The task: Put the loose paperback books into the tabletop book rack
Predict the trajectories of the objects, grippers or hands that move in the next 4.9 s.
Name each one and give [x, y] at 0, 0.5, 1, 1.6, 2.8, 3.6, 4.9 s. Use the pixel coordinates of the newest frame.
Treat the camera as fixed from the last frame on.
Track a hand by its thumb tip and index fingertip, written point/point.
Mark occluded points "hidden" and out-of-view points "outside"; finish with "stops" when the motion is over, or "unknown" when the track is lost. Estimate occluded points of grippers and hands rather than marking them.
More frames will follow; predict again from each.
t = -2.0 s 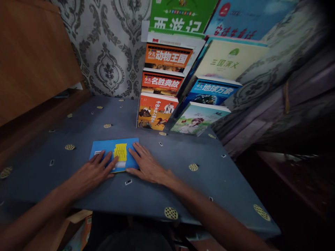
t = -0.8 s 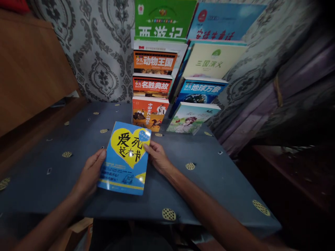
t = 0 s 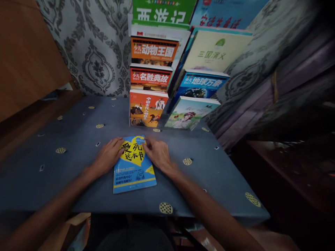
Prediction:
left hand: [124, 148]/[126, 141] [120, 148]/[125, 141] [121, 148]/[125, 141] [139, 186]/[150, 177] [125, 164]/[128, 154] [125, 164]/[128, 154] [125, 141]/[126, 141]
right hand: [140, 146]/[140, 143] [116, 166]/[119, 146] [133, 149]/[134, 137] [144, 155]/[139, 145] [116, 150]/[114, 143] [139, 149]/[136, 142] [145, 166]/[151, 146]

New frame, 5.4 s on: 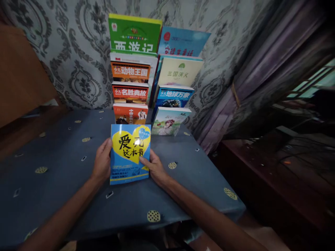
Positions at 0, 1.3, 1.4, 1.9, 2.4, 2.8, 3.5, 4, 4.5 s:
blue paperback with yellow heart: [130, 154] [128, 156] [126, 156] [139, 149] [148, 147] [144, 145] [141, 146] [142, 145] [161, 144]
right hand: [138, 157]/[137, 147] [141, 163]/[139, 155] [142, 163]/[139, 156] [150, 155]/[146, 145] [162, 132]/[154, 129] [157, 117]/[149, 122] [149, 144]/[147, 137] [149, 148]/[145, 141] [166, 147]/[162, 141]

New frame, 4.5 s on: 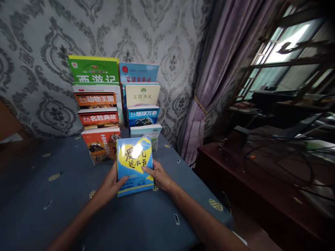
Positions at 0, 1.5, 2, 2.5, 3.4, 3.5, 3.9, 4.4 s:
blue paperback with yellow heart: [135, 166] [145, 124] [146, 129] [145, 133] [144, 137] stops
left hand: [128, 173]/[126, 160] [137, 136]/[135, 125] [136, 139]/[132, 133] [136, 141]/[131, 136] [131, 145]/[130, 135] [131, 145]/[129, 132] [129, 145]/[129, 129] [128, 144]/[129, 131]
right hand: [141, 169]/[138, 161] [152, 129]/[149, 127] unknown

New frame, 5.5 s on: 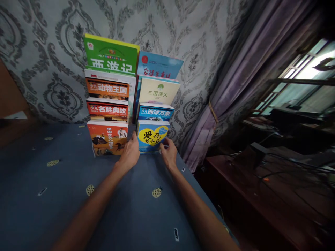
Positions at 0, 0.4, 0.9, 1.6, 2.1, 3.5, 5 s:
left hand: [133, 147]/[136, 132] [137, 143]/[138, 126] [137, 142]/[137, 126] [135, 155]/[136, 142] [137, 150]/[137, 137] [143, 140]/[138, 125] [147, 136]/[139, 120]
right hand: [162, 144]/[162, 138] [160, 145]/[162, 137] [160, 146]/[161, 139] [160, 151]/[160, 145] [157, 149]/[157, 148] [166, 124]/[164, 121] [168, 121]/[167, 118]

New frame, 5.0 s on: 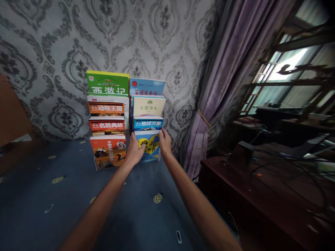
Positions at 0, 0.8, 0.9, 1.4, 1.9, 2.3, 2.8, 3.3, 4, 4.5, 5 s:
left hand: [143, 145]/[135, 131] [98, 147]/[97, 140] stops
right hand: [160, 130]/[159, 127] [118, 150]/[125, 140] [118, 150]/[125, 139] [117, 150]/[124, 139] [120, 152]/[126, 140] [119, 172]/[123, 157] [100, 211]/[94, 200] [111, 193]/[109, 182] [116, 157]/[125, 146] [115, 152]/[120, 147] [112, 147]/[116, 143]

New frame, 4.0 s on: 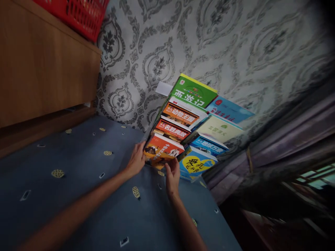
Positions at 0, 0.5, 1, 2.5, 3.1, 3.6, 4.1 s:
left hand: [143, 155]/[146, 141] [147, 153]/[149, 140] [148, 147]/[149, 133] [156, 144]/[155, 130] [168, 117]/[164, 111] [192, 122]/[195, 111] [225, 126]/[230, 117]
right hand: [167, 162]/[173, 154] [167, 157]/[169, 153] [172, 152]/[172, 149] [182, 139]/[180, 137] [188, 129]/[187, 126] [235, 142]/[234, 136] [231, 136]/[231, 132]

